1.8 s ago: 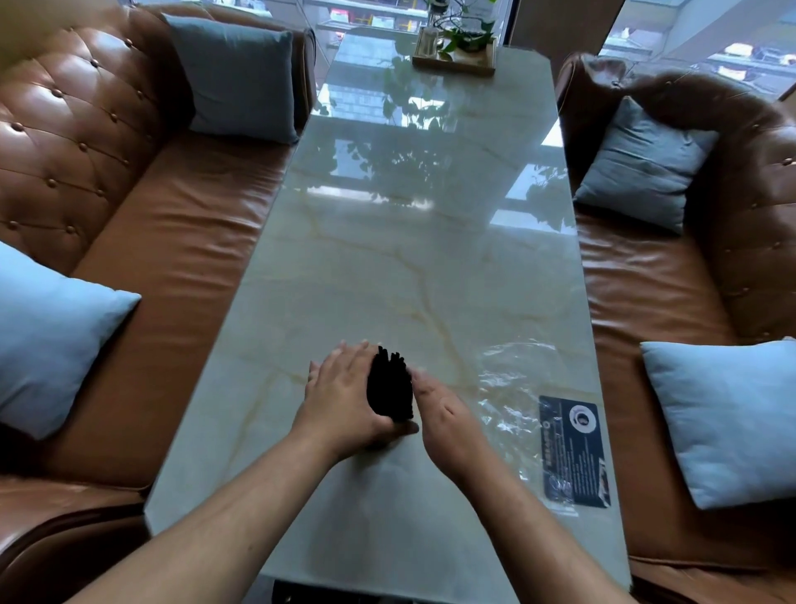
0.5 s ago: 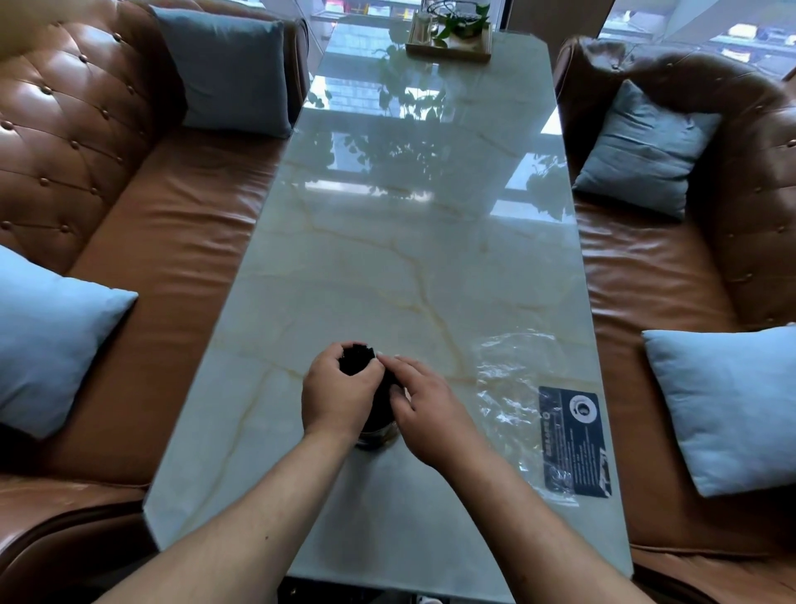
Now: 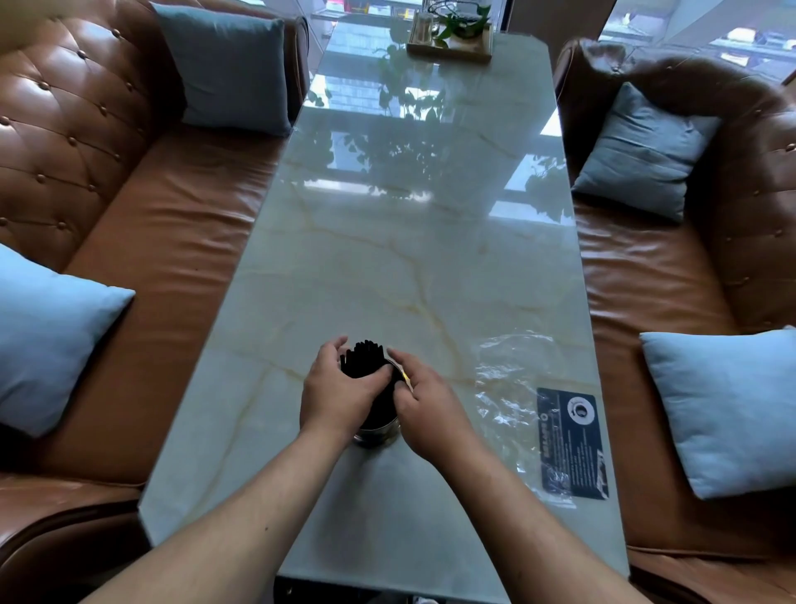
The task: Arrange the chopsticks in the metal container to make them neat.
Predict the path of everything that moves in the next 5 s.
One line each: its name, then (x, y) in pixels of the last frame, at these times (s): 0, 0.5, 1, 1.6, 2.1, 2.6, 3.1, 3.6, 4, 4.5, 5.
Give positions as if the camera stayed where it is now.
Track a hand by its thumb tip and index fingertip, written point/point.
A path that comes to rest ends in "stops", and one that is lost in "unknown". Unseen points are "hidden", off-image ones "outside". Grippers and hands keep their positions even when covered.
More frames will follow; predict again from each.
bunch of black chopsticks: (368, 364) (365, 356) (373, 366) (374, 372) (378, 372) (378, 359) (368, 363) (368, 371) (367, 371) (361, 368) (353, 351)
left hand: (391, 367)/(355, 339) (387, 358)/(381, 351) (394, 372)/(370, 359) (372, 373)/(367, 357) (400, 401)/(370, 356) (394, 360)/(384, 342) (391, 364)/(369, 357) (368, 370)/(361, 353) (365, 369)/(353, 344) (379, 383)/(363, 359) (371, 354)/(360, 349)
right hand: (402, 387)/(383, 352) (406, 382)/(387, 344) (400, 387)/(395, 357) (387, 362)/(384, 353) (413, 369)/(405, 383) (407, 363)/(396, 355) (396, 373)/(389, 358) (380, 363)/(378, 350) (378, 352)/(379, 340) (382, 362)/(369, 353) (388, 358)/(386, 350)

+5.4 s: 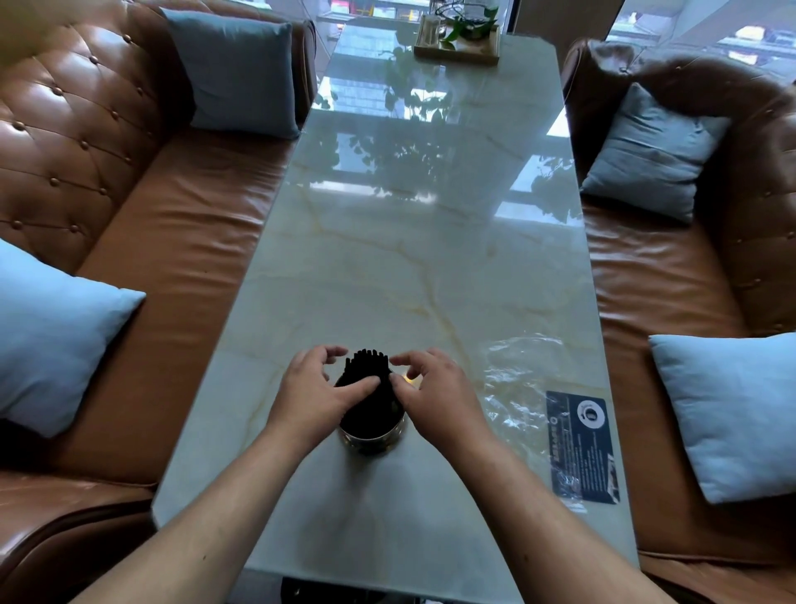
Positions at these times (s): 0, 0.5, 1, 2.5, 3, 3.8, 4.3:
left hand: (376, 382)/(350, 354) (360, 374)/(358, 364) (354, 375)/(349, 366) (371, 368)/(366, 355) (291, 265)/(287, 261) (337, 349)/(335, 355) (373, 368)/(373, 357)
right hand: (393, 372)/(391, 358) (386, 370)/(385, 367) (388, 370)/(392, 360) (387, 364)/(390, 355) (415, 347)/(403, 347) (417, 314)/(427, 335) (386, 370)/(392, 360)

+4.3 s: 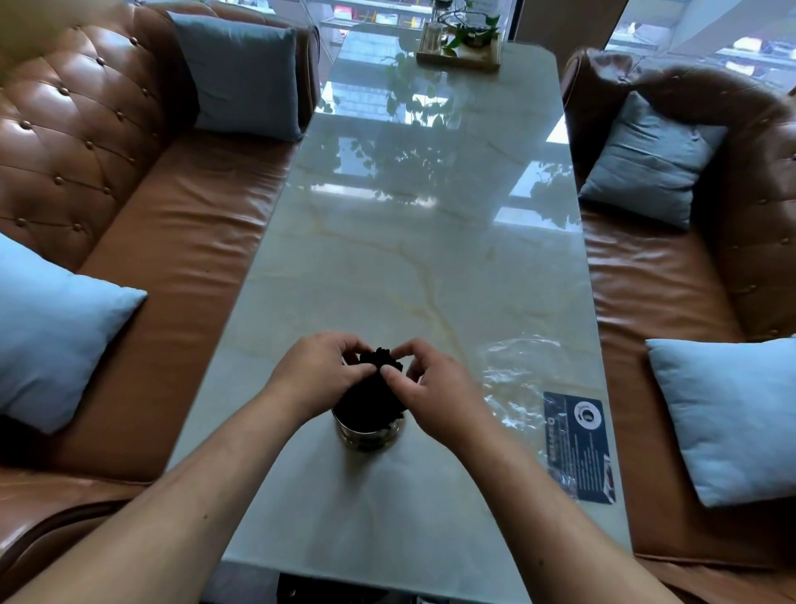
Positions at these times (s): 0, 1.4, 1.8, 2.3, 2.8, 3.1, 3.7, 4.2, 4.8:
bunch of black chopsticks: (374, 380) (383, 387) (382, 379) (376, 371) (357, 356) (359, 374) (361, 388) stops
left hand: (373, 365)/(374, 355) (365, 438)/(338, 342) (408, 403)/(381, 349) (397, 380)/(388, 359) (375, 354)/(369, 354) (377, 368)/(365, 380) (359, 391)/(349, 371) (355, 392)/(342, 379) (408, 365)/(375, 306)
right hand: (386, 367)/(392, 358) (377, 348)/(387, 348) (403, 366)/(374, 375) (400, 356)/(370, 370) (405, 358)/(394, 339) (378, 398)/(372, 370) (382, 381)/(378, 371) (385, 384)/(384, 376) (421, 373)/(443, 335)

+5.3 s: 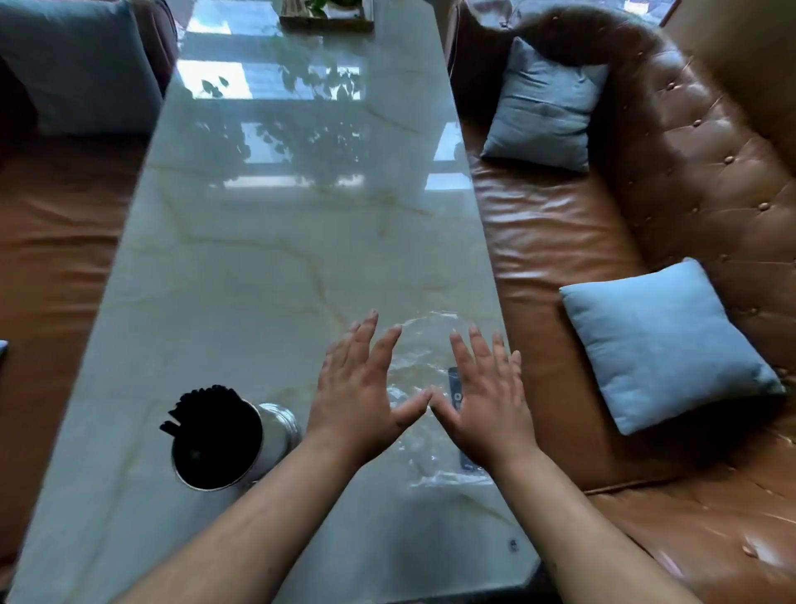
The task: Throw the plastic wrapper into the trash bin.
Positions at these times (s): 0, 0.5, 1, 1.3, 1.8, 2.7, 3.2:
clear plastic wrapper: (429, 396) (435, 397) (447, 409) (403, 541) outside outside outside
left hand: (428, 391)/(393, 325) (411, 400)/(377, 388) (410, 411)/(412, 409) (336, 529)/(353, 525) outside outside outside
right hand: (429, 390)/(456, 331) (449, 414)/(459, 368) (460, 411)/(464, 405) (451, 530)/(432, 521) outside outside outside

